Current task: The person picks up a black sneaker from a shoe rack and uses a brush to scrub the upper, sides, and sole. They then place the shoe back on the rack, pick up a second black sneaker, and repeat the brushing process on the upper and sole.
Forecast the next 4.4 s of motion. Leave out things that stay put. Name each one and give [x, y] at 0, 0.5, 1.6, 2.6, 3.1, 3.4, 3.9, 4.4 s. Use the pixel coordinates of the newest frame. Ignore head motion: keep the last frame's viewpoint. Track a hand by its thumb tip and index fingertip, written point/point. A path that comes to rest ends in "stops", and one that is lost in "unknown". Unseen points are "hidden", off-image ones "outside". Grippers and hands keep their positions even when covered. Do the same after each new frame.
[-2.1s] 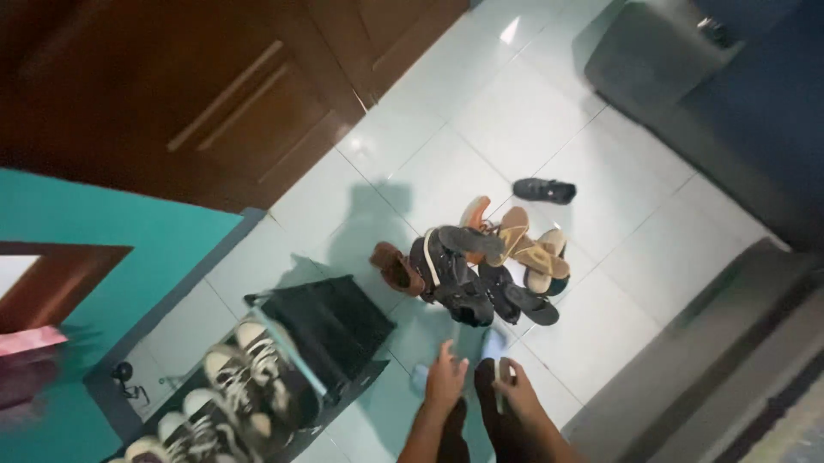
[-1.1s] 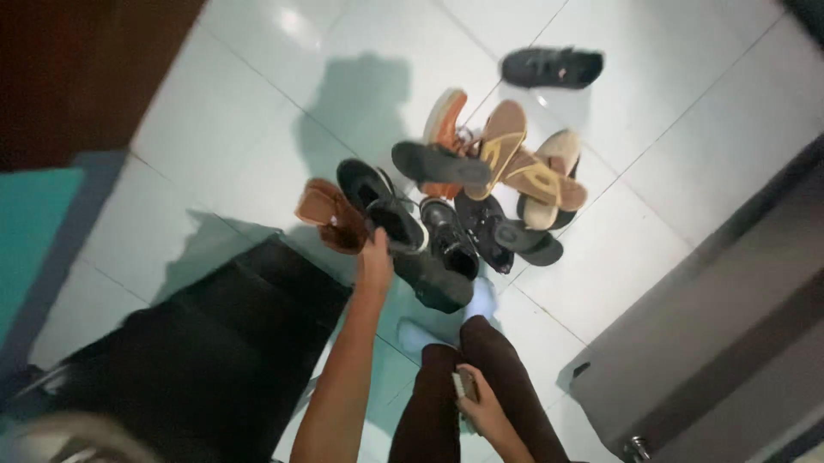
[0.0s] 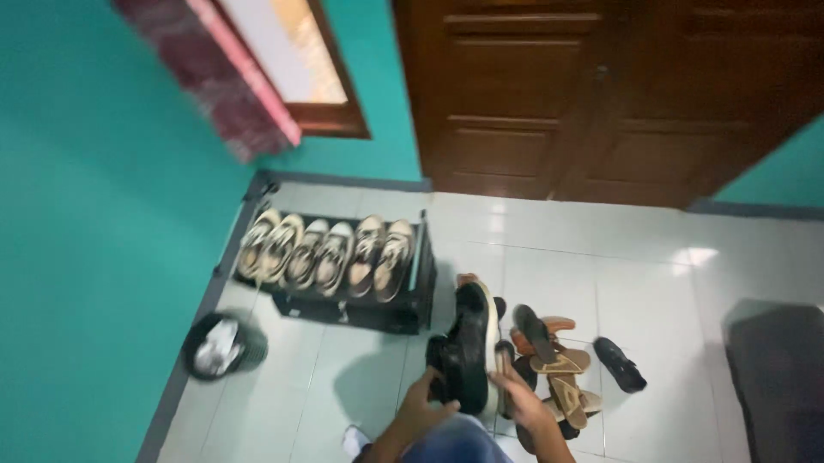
black high-top sneaker with cream sole: [466, 350] [294, 371] outside outside outside outside outside outside
wooden shoe brush: [503, 376] [347, 396] [114, 456] [19, 338] outside [11, 363] outside outside
left hand: [455, 404]/[444, 374] [273, 432]/[278, 414] outside outside outside outside outside outside
right hand: [493, 371]/[488, 356] [325, 398]/[330, 370] [108, 459]/[98, 431] [17, 348]/[14, 321] outside [1, 364]/[17, 352] outside outside

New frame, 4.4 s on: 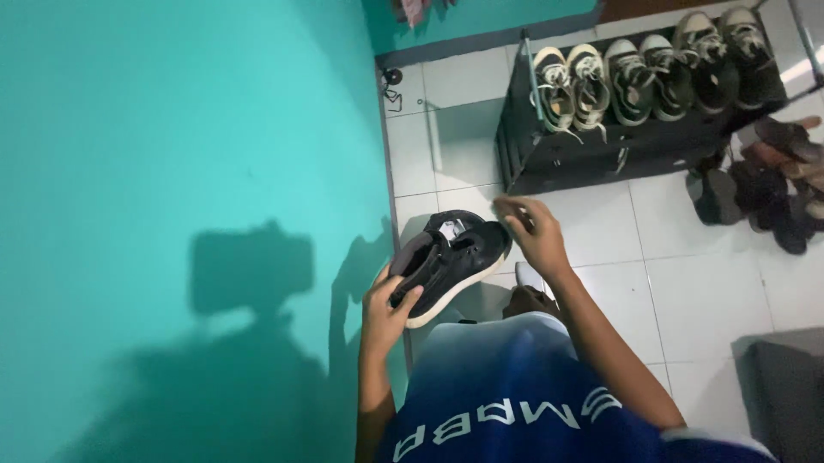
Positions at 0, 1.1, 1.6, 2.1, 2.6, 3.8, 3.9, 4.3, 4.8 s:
black high-top sneaker with cream sole: [447, 268] [432, 278] [426, 267] [435, 275] [409, 265] [432, 263] [432, 268] [440, 260] [439, 248]
wooden shoe brush: [515, 216] [482, 238] [504, 232] [502, 231] [469, 250] [456, 258] [456, 252] [489, 241] [486, 244]
left hand: [421, 286]/[411, 282] [414, 298]/[406, 289] [402, 286]/[394, 287] [408, 292]/[400, 288] [393, 280]/[383, 281] [426, 271]/[420, 272] [427, 272]/[421, 274] [420, 266]/[416, 272] [406, 265]/[413, 262]
right hand: [507, 219]/[508, 198] [480, 247]/[483, 225] [494, 242]/[498, 218] [497, 240]/[501, 218] [464, 268]/[465, 237] [453, 275]/[458, 243] [450, 271]/[455, 236] [477, 257]/[486, 222] [471, 259]/[480, 225]

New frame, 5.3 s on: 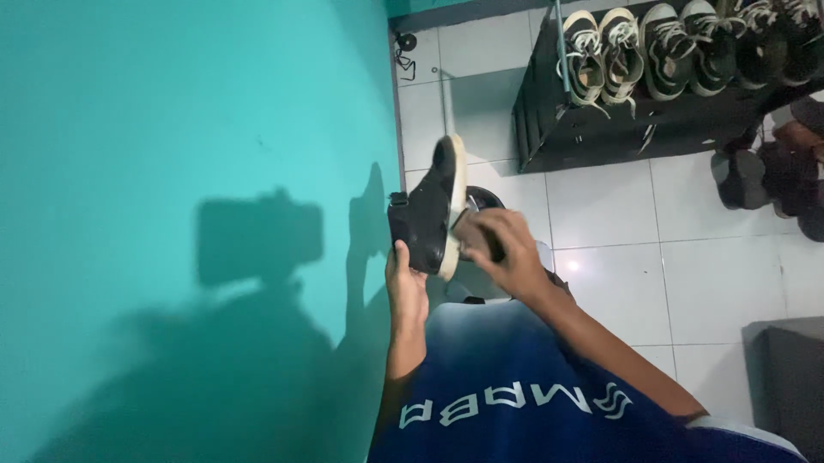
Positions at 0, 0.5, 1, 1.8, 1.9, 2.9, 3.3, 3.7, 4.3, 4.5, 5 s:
black high-top sneaker with cream sole: [430, 212] [416, 209] [422, 207] [455, 225] [459, 223] [486, 230] [475, 234] [464, 208] [469, 230] [461, 238] [469, 245]
wooden shoe brush: [475, 237] [467, 233] [483, 228] [514, 221] [532, 213] [540, 194] [503, 229] [481, 250] [530, 191] [508, 209] [525, 191]
left hand: [399, 242]/[408, 232] [410, 242]/[414, 234] [418, 244]/[421, 238] [419, 252]/[426, 233] [424, 253]/[429, 235] [458, 255]/[454, 256] [454, 257]/[457, 256] [438, 243]/[448, 252] [433, 255]/[433, 250] [430, 260]/[428, 268] [449, 271]/[435, 278]
right hand: [467, 256]/[472, 219] [458, 256]/[463, 220] [468, 244]/[480, 211] [504, 238]/[512, 202] [519, 227]/[531, 193] [530, 214]/[534, 180] [501, 249]/[496, 217] [482, 270]/[479, 238] [517, 209]/[523, 178] [507, 225]/[511, 194] [517, 207]/[521, 177]

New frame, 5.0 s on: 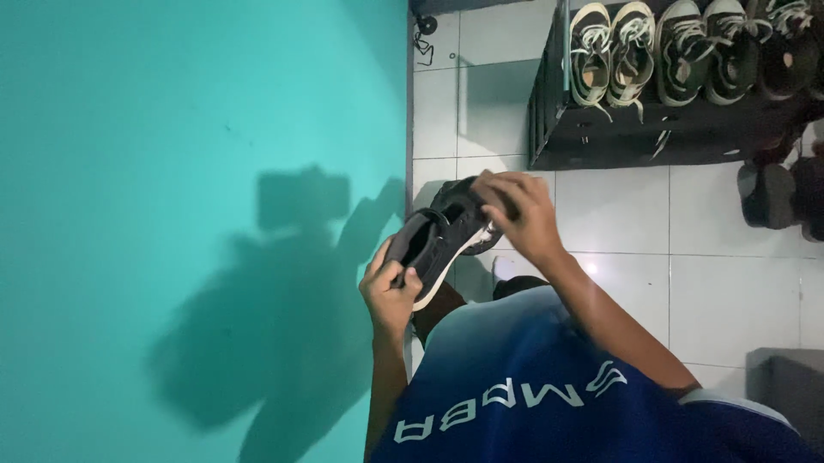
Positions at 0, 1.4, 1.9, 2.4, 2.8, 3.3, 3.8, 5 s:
black high-top sneaker with cream sole: [434, 244] [429, 250] [423, 242] [418, 236] [429, 248] [424, 248] [421, 247] [432, 251]
wooden shoe brush: [496, 195] [522, 184] [525, 180] [517, 183] [512, 182] [485, 197] [497, 195] [506, 193]
left hand: [410, 269]/[397, 274] [368, 266]/[373, 252] [358, 260]/[367, 249] [359, 254]/[368, 269] [366, 258]/[368, 275] [378, 250]/[379, 262] [374, 249]/[371, 265] [385, 252]/[371, 268]
right hand: [487, 211]/[492, 181] [515, 188]/[521, 167] [519, 186]/[524, 164] [515, 189]/[515, 169] [505, 193]/[515, 169] [479, 211]/[487, 183] [494, 205]/[497, 180] [499, 204]/[504, 181]

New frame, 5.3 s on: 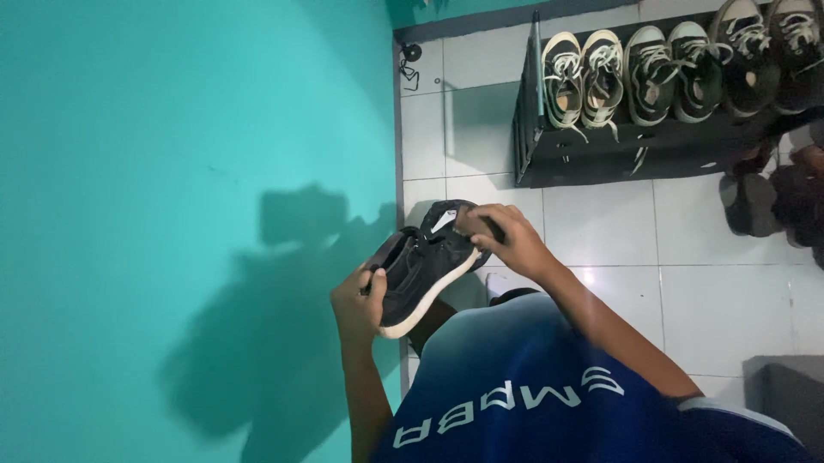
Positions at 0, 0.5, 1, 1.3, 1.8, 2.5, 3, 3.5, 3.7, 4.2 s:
black high-top sneaker with cream sole: [421, 273] [421, 257] [408, 246] [419, 256] [423, 258] [446, 244] [409, 259] [373, 265] [374, 273] [378, 287]
wooden shoe brush: [476, 224] [504, 201] [451, 250] [492, 204] [495, 211] [505, 219] [464, 217] [447, 225] [472, 234] [483, 259]
left hand: [380, 270]/[373, 280] [356, 267]/[361, 291] [352, 259]/[364, 288] [363, 263]/[366, 294] [367, 260]/[368, 292] [403, 249]/[404, 272] [381, 267]/[365, 279] [347, 269]/[337, 274] [335, 272]/[328, 277] [331, 278]/[327, 283]
right hand: [475, 240]/[474, 213] [496, 215]/[502, 187] [455, 268]/[447, 233] [485, 220]/[488, 188] [496, 220]/[494, 189] [501, 233]/[505, 200] [457, 229]/[462, 197] [439, 232]/[448, 206] [463, 236]/[479, 215] [469, 263]/[486, 240]

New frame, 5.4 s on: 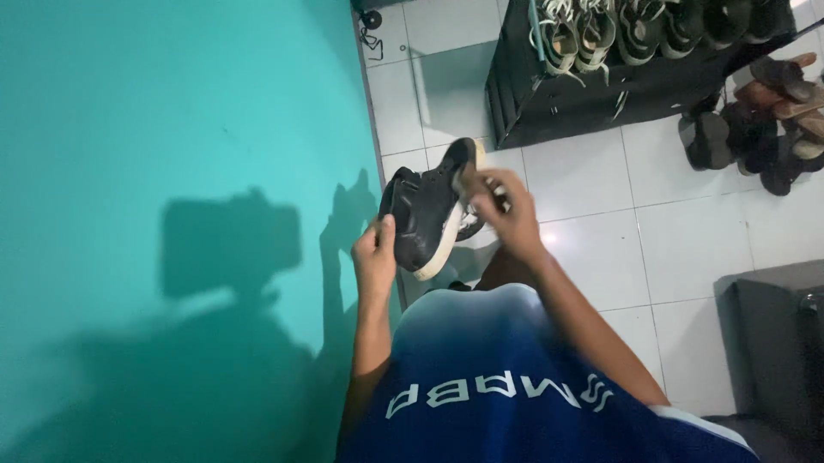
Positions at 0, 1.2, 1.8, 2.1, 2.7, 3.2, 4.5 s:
black high-top sneaker with cream sole: [427, 212] [425, 194] [409, 181] [432, 203] [444, 207] [435, 184] [424, 211]
wooden shoe brush: [479, 190] [432, 215] [427, 277] [481, 166] [525, 161] [482, 229] [442, 217]
left hand: [388, 218]/[392, 223] [390, 214]/[400, 219] [377, 211]/[385, 216] [390, 218]/[395, 210] [398, 221]/[392, 227] [371, 215]/[397, 212] [356, 225]/[389, 207]
right hand: [473, 202]/[480, 175] [432, 236]/[435, 203] [442, 293]/[425, 271] [470, 196]/[473, 165] [511, 177]/[533, 145] [493, 211]/[474, 207] [439, 234]/[436, 195]

